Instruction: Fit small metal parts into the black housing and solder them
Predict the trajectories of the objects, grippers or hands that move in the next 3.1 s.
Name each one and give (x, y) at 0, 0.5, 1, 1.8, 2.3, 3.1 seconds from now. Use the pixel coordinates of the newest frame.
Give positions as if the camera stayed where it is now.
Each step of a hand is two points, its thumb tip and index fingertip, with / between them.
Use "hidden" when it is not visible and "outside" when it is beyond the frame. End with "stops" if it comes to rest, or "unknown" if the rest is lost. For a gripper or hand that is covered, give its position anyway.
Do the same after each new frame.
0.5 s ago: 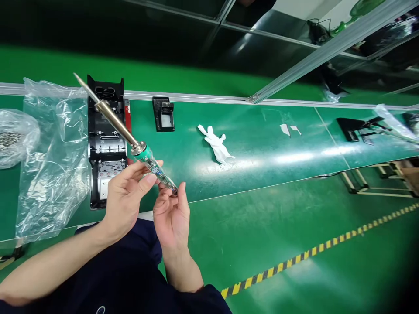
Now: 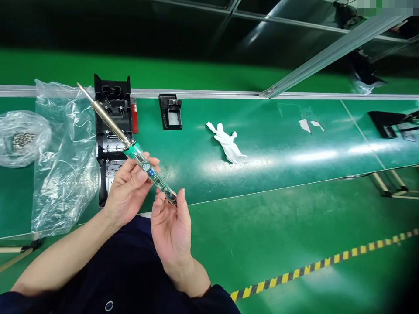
soldering iron with clear handle: (134, 151) (117, 154) (112, 155) (110, 154) stops
left hand: (146, 168)/(146, 154) (136, 168)/(135, 153) (136, 167)/(137, 145) (134, 164)/(136, 146) (132, 167)/(135, 147) (131, 162)/(133, 146)
right hand: (181, 187)/(167, 187) (176, 188)/(166, 189) (174, 185)/(161, 188) (170, 183)/(160, 185) stops

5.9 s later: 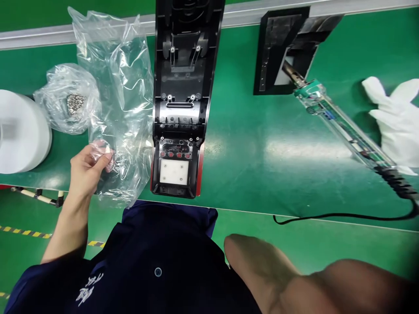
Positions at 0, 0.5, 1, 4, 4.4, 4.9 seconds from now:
black plastic housing: (182, 100) (182, 100) (182, 100) (176, 98) (181, 91) (132, 79)
clear plastic bag: (120, 109) (120, 109) (120, 109) (120, 109) (115, 128) (109, 157)

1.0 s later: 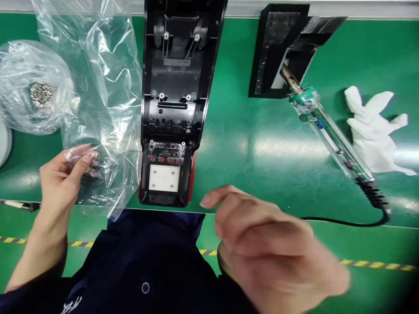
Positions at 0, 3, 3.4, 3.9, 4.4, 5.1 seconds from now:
black plastic housing: (175, 100) (173, 105) (185, 93) (134, 79) outside outside
clear plastic bag: (101, 109) (101, 109) (95, 129) (89, 166) (97, 74) outside
right hand: (251, 223)/(246, 243) (207, 105)/(195, 105) (197, 71)/(196, 83) (142, 8)/(141, 40) unknown

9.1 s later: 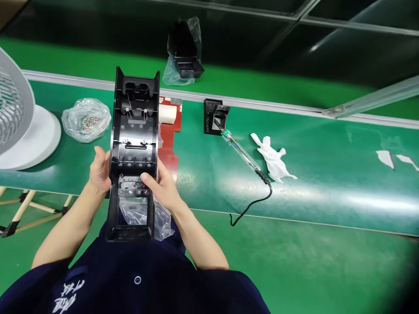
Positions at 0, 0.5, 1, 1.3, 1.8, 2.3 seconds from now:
black plastic housing: (134, 153) (123, 150) (157, 117) (166, 129) stops
clear plastic bag: (144, 214) (118, 198) (99, 142) (106, 135) (119, 136) (124, 134)
left hand: (105, 142)/(130, 151) (115, 142)/(119, 130) (101, 120)/(100, 112) (112, 142)/(111, 118) (134, 162)/(138, 148) (137, 155)/(138, 146)
right hand: (142, 170)/(142, 151) (135, 142)/(133, 141) (159, 111)/(161, 115) (169, 126)/(171, 130) (168, 129)/(170, 128) (180, 162)/(178, 160)

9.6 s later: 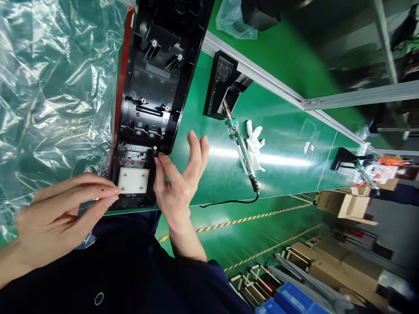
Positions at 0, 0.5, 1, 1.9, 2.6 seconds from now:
left hand: (113, 197)/(116, 192) (108, 184)/(118, 173) (108, 176)/(102, 173) (130, 147)/(133, 148) (125, 162)/(134, 146)
right hand: (164, 155)/(160, 155) (167, 168)/(163, 163) (155, 160)/(155, 149) (186, 183)/(179, 173) (156, 166)/(159, 154)

